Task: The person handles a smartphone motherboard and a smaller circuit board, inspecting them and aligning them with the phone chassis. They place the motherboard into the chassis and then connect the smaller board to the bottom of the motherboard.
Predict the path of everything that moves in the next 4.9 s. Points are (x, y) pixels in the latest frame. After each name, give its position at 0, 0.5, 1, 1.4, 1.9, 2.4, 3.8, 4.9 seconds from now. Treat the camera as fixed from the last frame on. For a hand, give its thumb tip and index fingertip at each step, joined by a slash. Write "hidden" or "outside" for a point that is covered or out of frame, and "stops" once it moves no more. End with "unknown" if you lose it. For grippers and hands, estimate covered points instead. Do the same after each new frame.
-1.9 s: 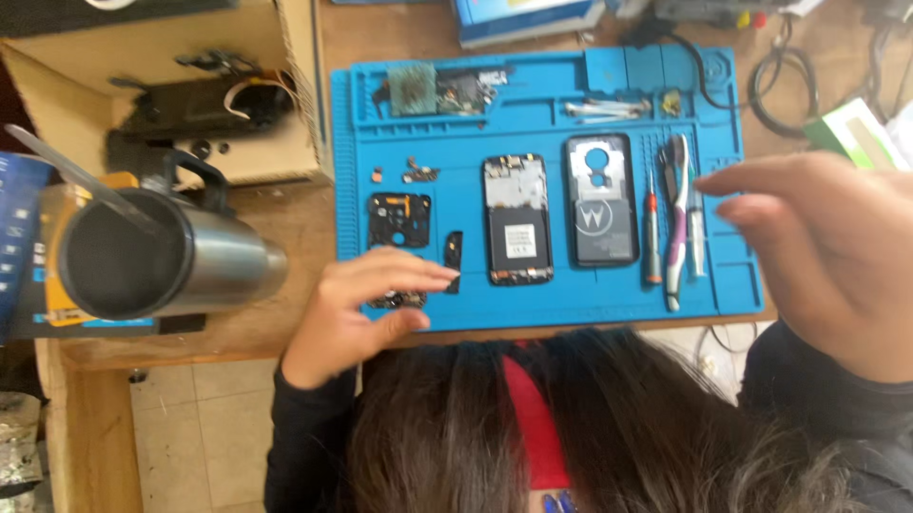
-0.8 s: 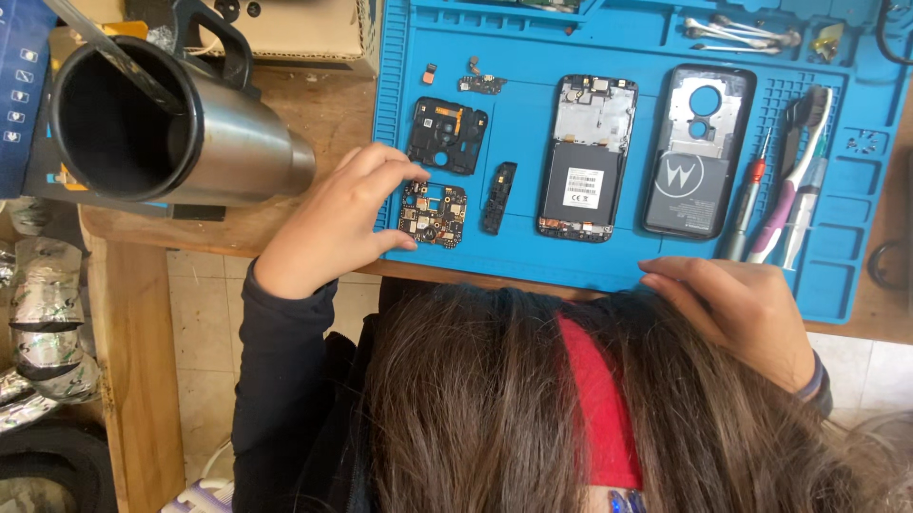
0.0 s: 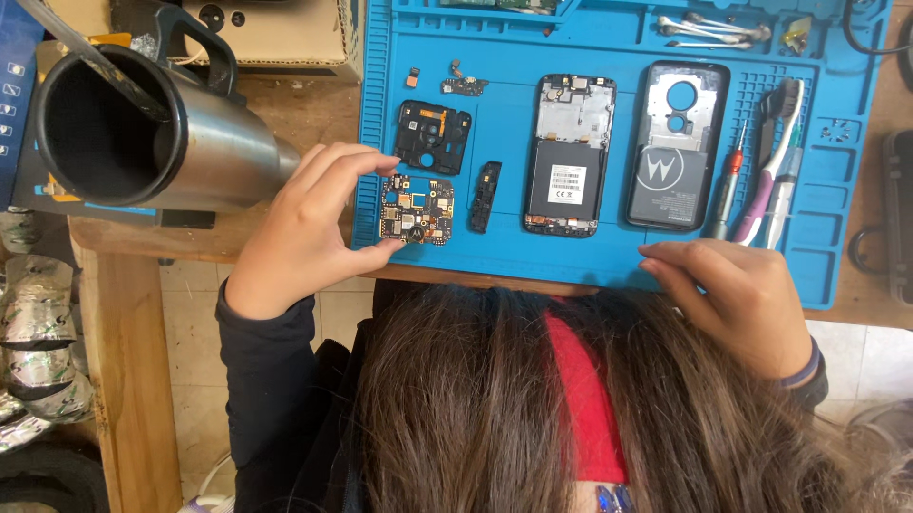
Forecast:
smartphone motherboard: (417, 209) (478, 238) (388, 175) (333, 186) (317, 170) (323, 185) (403, 167) (482, 187)
tiny black front camera module: (455, 67) (455, 67) (455, 67) (459, 69) (463, 71) hidden (507, 222) (532, 214)
left hand: (400, 241)/(393, 166) (453, 256)/(440, 177) (406, 172)/(394, 153) (375, 187)/(394, 192) (381, 190)/(386, 194) (387, 207)/(394, 207) (450, 241)/(456, 245) (478, 263)/(460, 241)
right hand: (654, 269)/(653, 255) (537, 267)/(522, 236) (448, 205)/(462, 190) (460, 61)/(449, 53) (468, 69)/(454, 69) (444, 57)/(423, 52) (525, 225)/(512, 229) (544, 224)/(539, 225)

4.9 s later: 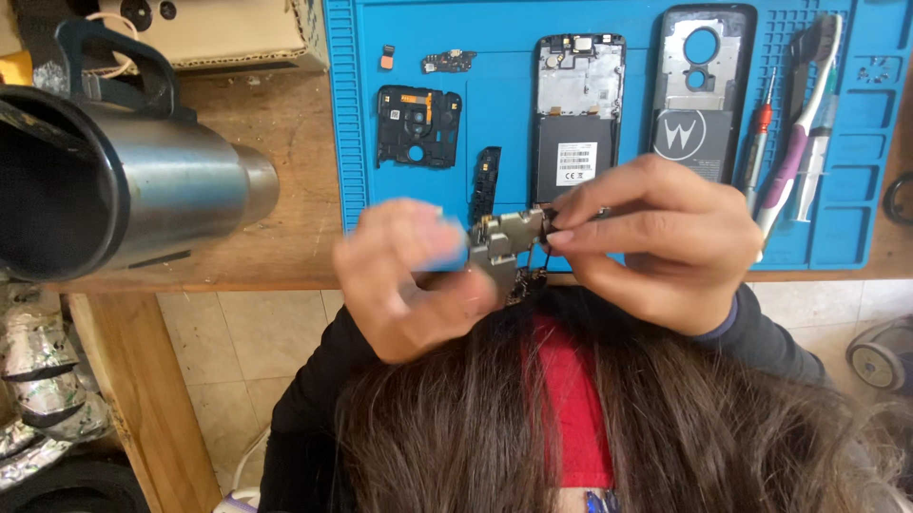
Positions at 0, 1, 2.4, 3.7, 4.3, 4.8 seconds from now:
smartphone motherboard: (508, 249) (506, 232) (517, 233) (501, 235) (520, 243) (518, 239)
tiny black front camera module: (549, 222) (542, 204) (571, 210) (551, 206) (556, 210) (562, 219)
left hand: (492, 283)/(470, 267) (519, 223)/(548, 172) (545, 205)/(567, 192) (529, 205)/(549, 184) (530, 207)/(561, 181) (554, 237)/(574, 191)
right hand: (565, 234)/(560, 237) (552, 212)/(569, 221) (563, 216)/(589, 244) (556, 220)/(554, 202) (560, 215)/(566, 205) (562, 220)/(577, 215)

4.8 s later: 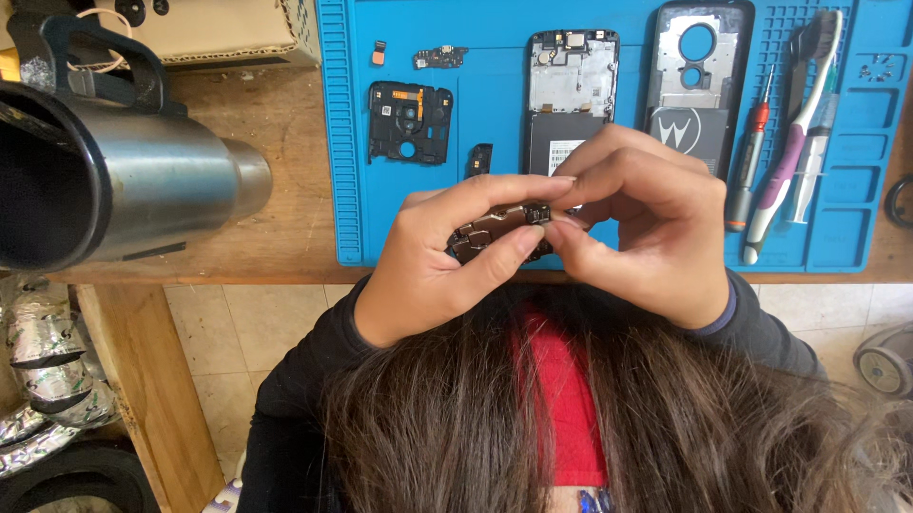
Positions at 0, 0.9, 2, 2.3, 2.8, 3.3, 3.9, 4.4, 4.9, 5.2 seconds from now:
smartphone motherboard: (499, 235) (503, 251) (494, 232) (492, 234) (486, 234) (482, 228) (478, 226) (475, 155) (477, 182) (477, 189)
tiny black front camera module: (538, 215) (544, 241) (532, 214) (529, 215) (527, 220) hidden hidden hidden hidden hidden
left hand: (536, 234)/(557, 187) (537, 250)/(566, 212) (520, 235)/(549, 189) (521, 229)/(549, 197) (521, 219)/(541, 203) (513, 206)/(534, 192) (503, 197)/(524, 192) (462, 159)/(491, 81) (472, 235)/(477, 91) (483, 243)/(485, 104)
right hand: (547, 216)/(562, 211) (555, 251)/(560, 224) (543, 227)/(545, 229) (542, 225)/(542, 225) (536, 239)/(547, 228) (534, 232)/(554, 212) (537, 233)/(548, 209) (571, 180)/(575, 181) (560, 190)/(558, 187) (554, 191)/(552, 188)

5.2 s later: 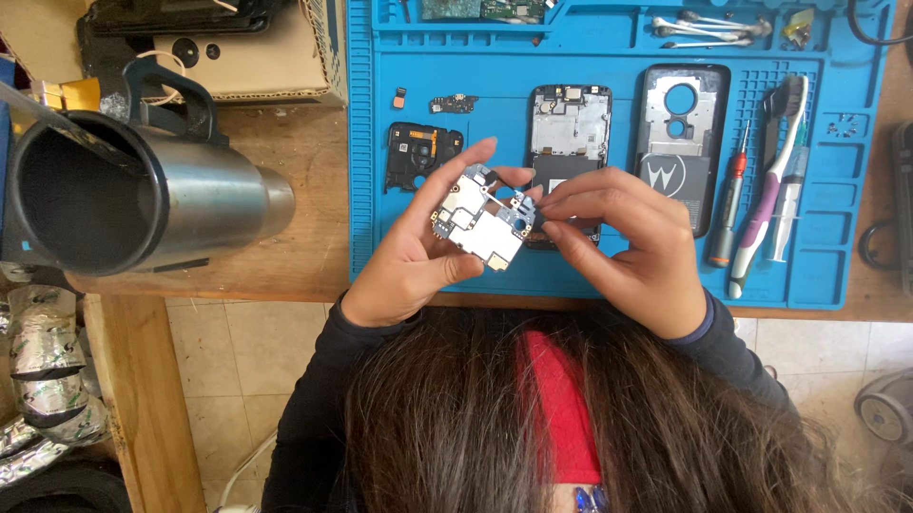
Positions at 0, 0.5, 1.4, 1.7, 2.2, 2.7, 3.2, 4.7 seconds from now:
smartphone motherboard: (484, 217) (443, 220) (357, 198) (357, 205) (356, 222) (402, 294) (439, 358) (476, 312)
small camera module with copper flex connector: (399, 98) (399, 98) (398, 97) (398, 97) (389, 112) (446, 230) hidden (502, 280)
left hand: (488, 262)/(492, 145) (466, 275)/(441, 154) (385, 230)/(286, 146) (385, 241)/(287, 157) (383, 261)/(281, 166) (413, 343)/(332, 211) (443, 407)/(390, 255) (478, 367)/(443, 241)
right hand: (551, 221)/(549, 218) (537, 218)/(538, 218) (400, 93)/(393, 93) (415, 78)/(401, 92) (391, 108)/(392, 109) (458, 239)/(431, 216) (485, 298)/(498, 297) (490, 260)/(531, 234)

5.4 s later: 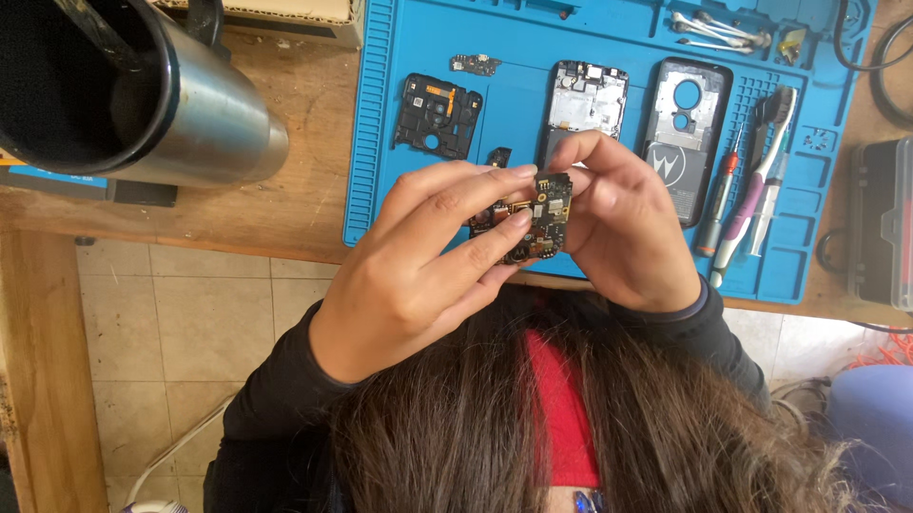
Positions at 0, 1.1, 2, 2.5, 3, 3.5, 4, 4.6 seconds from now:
smartphone motherboard: (525, 221) (527, 199) (530, 206) (533, 208) (537, 211) (530, 215) stops
small camera module with copper flex connector: (511, 211) (527, 203) (526, 208) stops
left hand: (513, 250)/(522, 215) (530, 224)/(534, 175) (529, 219)/(539, 174) (533, 218)/(542, 190) (532, 216)/(538, 193) (526, 222)/(535, 198) (529, 224)/(536, 207) (526, 220)/(528, 201)
right hand: (593, 192)/(560, 168) (546, 209)/(626, 193) (549, 216)/(627, 185) (553, 222)/(626, 190) (554, 221)/(631, 188) (547, 228)/(622, 186) (543, 229)/(602, 185) (543, 218)/(611, 190)

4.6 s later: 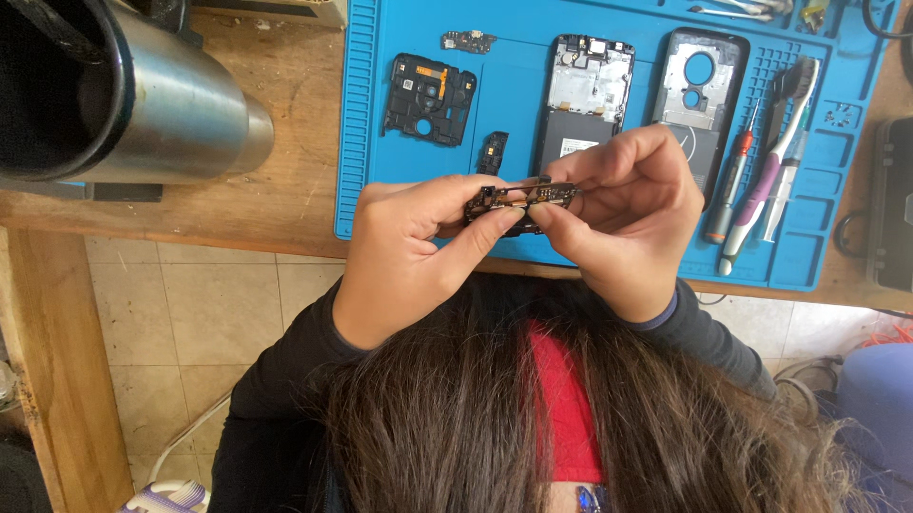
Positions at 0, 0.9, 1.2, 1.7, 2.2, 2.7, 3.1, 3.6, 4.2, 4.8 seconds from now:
smartphone motherboard: (521, 204) (524, 206) (528, 204) (569, 172) (590, 172) (605, 177) (608, 178) (598, 182) (615, 175) (612, 177)
small camera module with copper flex connector: (516, 202) (514, 203) (517, 202) hidden hidden hidden hidden hidden (605, 163) (604, 166)
left hand: (514, 211)/(518, 191) (515, 211)/(523, 195) (519, 217)/(522, 201) (561, 188)/(570, 168) (585, 153)/(587, 149) (595, 166)/(596, 159) (608, 167)/(613, 165) (592, 172)/(600, 170) (574, 170)/(586, 169) (583, 166)/(605, 165)
right hand: (536, 208)/(609, 176) (540, 217)/(611, 172) (541, 217)/(615, 172) (581, 183)/(674, 153) (593, 224)/(661, 127) (600, 226)/(683, 124) (607, 232)/(685, 134) (604, 238)/(674, 142) (610, 238)/(684, 122) (607, 246)/(680, 130)

